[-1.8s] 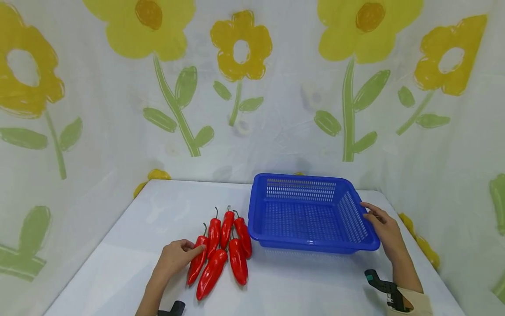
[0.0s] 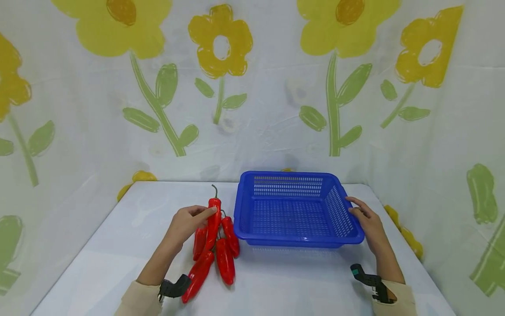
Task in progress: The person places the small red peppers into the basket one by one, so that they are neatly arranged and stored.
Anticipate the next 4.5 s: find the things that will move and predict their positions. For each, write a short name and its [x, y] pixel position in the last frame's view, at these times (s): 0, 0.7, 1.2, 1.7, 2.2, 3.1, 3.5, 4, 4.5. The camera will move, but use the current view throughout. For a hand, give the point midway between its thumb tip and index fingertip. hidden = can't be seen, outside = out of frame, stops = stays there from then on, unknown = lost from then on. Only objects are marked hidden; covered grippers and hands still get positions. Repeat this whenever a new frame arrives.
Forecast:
small red pepper: [212, 223] [238, 207] [255, 198] [275, 194] [292, 194] [315, 199] [316, 204] [320, 212] [321, 216]
left hand: [209, 211] [236, 197] [254, 190] [273, 187] [290, 187] [311, 189] [313, 194] [316, 201] [314, 202]

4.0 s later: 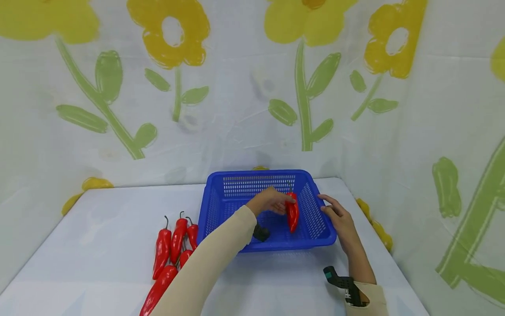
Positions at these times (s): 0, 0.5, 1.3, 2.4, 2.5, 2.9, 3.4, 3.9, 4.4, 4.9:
left hand: [288, 202] [286, 202] [290, 206] [280, 195] [278, 194] [270, 195] [240, 196] [220, 204] [201, 210] [177, 218]

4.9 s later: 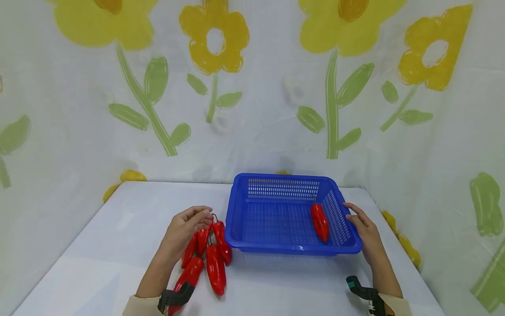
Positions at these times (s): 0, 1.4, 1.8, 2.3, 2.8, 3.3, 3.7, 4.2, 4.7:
small red pepper: [189, 249] [189, 249] [189, 249] [188, 243] [191, 237] [197, 228] [205, 221] [218, 215] [231, 210]
left hand: [206, 211] [180, 229] [185, 235] [185, 237] [187, 229] [192, 219] [200, 211] [211, 204] [225, 199]

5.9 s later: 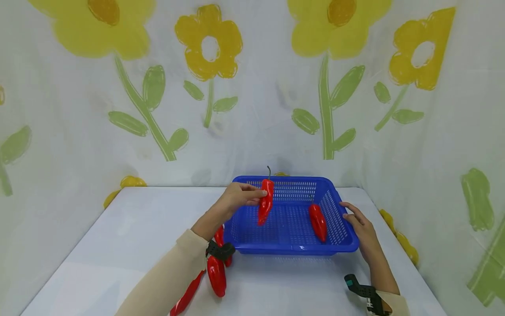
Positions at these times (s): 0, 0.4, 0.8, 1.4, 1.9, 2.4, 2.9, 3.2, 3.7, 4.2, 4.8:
small red pepper: [265, 202] [273, 202] [282, 200] [296, 204] [300, 211] [299, 215] [303, 220] stops
left hand: [262, 193] [269, 194] [278, 190] [291, 195] [294, 202] [294, 206] [296, 209] [295, 209] [297, 208] [292, 198] [288, 198]

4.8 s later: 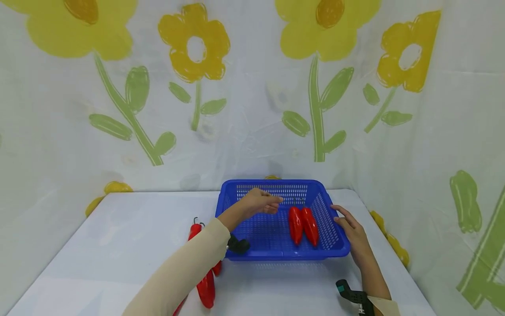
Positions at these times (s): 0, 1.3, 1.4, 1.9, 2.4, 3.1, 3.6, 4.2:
small red pepper: [195, 232] [195, 232] [195, 232] [195, 232] [195, 232] [195, 232] [195, 232] [189, 247]
left hand: [279, 202] [246, 205] [241, 205] [220, 208] [200, 217] [186, 235] [186, 244] [186, 244]

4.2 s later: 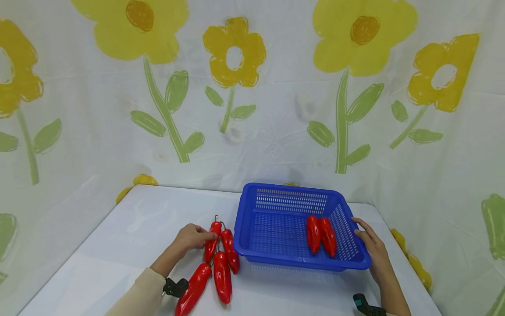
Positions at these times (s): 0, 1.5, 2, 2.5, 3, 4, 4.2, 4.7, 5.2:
small red pepper: [212, 241] [220, 224] [230, 217] [241, 215] [254, 211] [282, 216] [286, 217] [296, 214] [296, 218]
left hand: [207, 239] [215, 219] [226, 213] [237, 209] [249, 205] [279, 211] [283, 212] [294, 209] [294, 213]

